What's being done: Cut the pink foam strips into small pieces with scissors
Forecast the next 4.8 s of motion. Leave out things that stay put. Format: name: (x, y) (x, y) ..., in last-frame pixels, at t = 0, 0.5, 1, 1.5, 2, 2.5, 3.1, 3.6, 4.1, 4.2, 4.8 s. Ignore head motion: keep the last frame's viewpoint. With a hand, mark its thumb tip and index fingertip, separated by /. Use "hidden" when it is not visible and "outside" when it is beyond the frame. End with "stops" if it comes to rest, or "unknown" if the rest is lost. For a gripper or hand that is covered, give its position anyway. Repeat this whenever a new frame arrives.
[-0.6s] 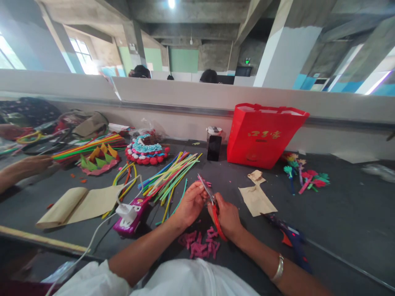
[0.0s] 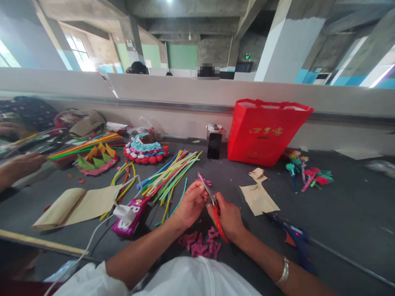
red-handled scissors: (215, 206) (217, 203) (215, 205) (224, 199) (228, 195) (224, 196) stops
short pink strip: hidden hidden hidden hidden hidden (214, 228) (211, 193) stops
left hand: (204, 187)/(204, 188) (203, 186)/(203, 190) (203, 186)/(204, 189) (203, 186)/(201, 183) (208, 194)/(210, 195) (212, 231)/(211, 230) (210, 195)/(208, 194) (212, 201)/(213, 197) (212, 198)/(214, 198) (212, 200)/(215, 200) (212, 198)/(212, 196)
right hand: (210, 204)/(213, 203) (212, 201)/(214, 203) (210, 204)/(213, 202) (217, 194)/(218, 197) (219, 192)/(219, 195) (217, 194)/(217, 196) (216, 193)/(215, 195) (218, 194)/(218, 197) (217, 197)/(216, 200) stops

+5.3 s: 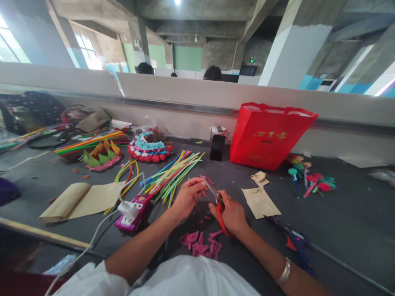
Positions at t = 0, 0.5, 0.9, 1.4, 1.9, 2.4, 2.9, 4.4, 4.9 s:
red-handled scissors: (218, 204) (218, 205) (218, 204) (220, 202) (218, 205) (218, 205) (217, 205) hidden (226, 197)
short pink strip: (204, 181) (204, 181) (204, 180) (203, 180) (203, 180) (203, 179) (204, 180) (215, 198) (215, 199)
left hand: (207, 184)/(206, 184) (208, 186)/(206, 189) (208, 185)/(207, 188) (204, 183)/(205, 185) (205, 184)/(205, 186) (206, 184)/(206, 187) (209, 188)/(209, 190) (215, 203)/(216, 206) (212, 194)/(213, 197)
right hand: (212, 204)/(216, 197) (212, 204)/(216, 198) (214, 201)/(217, 203) stops

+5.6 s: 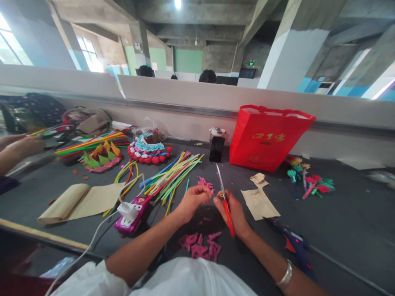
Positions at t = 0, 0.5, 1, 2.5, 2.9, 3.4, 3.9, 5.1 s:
red-handled scissors: (225, 201) (216, 210) (216, 209) (220, 205) (226, 200) (224, 201) hidden (216, 206)
short pink strip: (212, 194) (202, 182) (203, 182) (204, 183) (212, 194) (214, 200) (214, 201) (203, 182)
left hand: (211, 197)/(211, 197) (206, 187)/(204, 189) (209, 190)/(207, 192) (207, 190)/(207, 191) (212, 196)/(211, 197) (213, 202)/(214, 206) (212, 198)/(213, 203) (206, 185)/(205, 188)
right hand: (216, 198)/(218, 200) (208, 209)/(212, 203) (209, 208)/(214, 203) (212, 201)/(215, 206) (217, 197)/(216, 201) (216, 199)/(215, 203) unknown

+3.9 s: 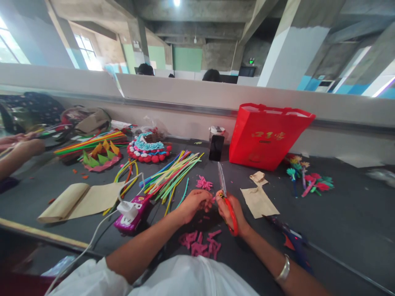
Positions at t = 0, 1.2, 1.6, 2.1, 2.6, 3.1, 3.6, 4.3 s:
short pink strip: (214, 200) (203, 180) (203, 179) (202, 180) (203, 181) (204, 182) (204, 182) (205, 185)
left hand: (212, 197)/(212, 202) (205, 184)/(204, 186) (206, 186)/(206, 188) (206, 186)/(206, 188) (207, 187)/(206, 189) (208, 188)/(207, 190) (208, 189)/(207, 191) (209, 189)/(209, 192)

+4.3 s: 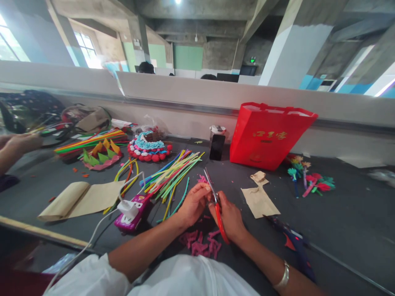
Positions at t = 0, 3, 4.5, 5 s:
red-handled scissors: (217, 205) (226, 197) (216, 206) (216, 206)
short pink strip: (206, 184) (216, 197) (205, 180) (204, 179)
left hand: (209, 188)/(209, 192) (216, 199)/(215, 199) (208, 188)/(206, 188) (208, 187)/(206, 188)
right hand: (212, 204)/(214, 202) (217, 195)/(218, 200) (211, 204)/(215, 201) (212, 203)/(215, 204)

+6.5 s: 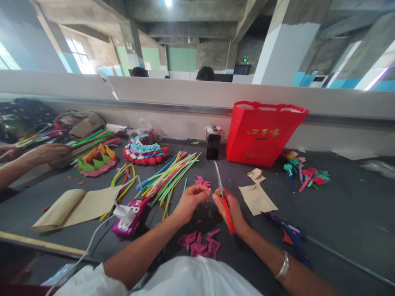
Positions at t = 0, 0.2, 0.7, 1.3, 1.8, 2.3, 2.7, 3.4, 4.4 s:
red-handled scissors: (223, 197) (221, 198) (223, 197) (222, 197) (215, 204) stops
short pink strip: (210, 191) (211, 193) (212, 196) (211, 197) (201, 181) stops
left hand: (211, 193)/(210, 193) (212, 198)/(211, 197) (212, 200)/(214, 200) (212, 201)/(212, 200) (203, 186)/(201, 186) stops
right hand: (214, 195)/(216, 200) (212, 195)/(214, 201) (214, 195)/(215, 200) (214, 197)/(215, 201) (210, 204)/(212, 198) stops

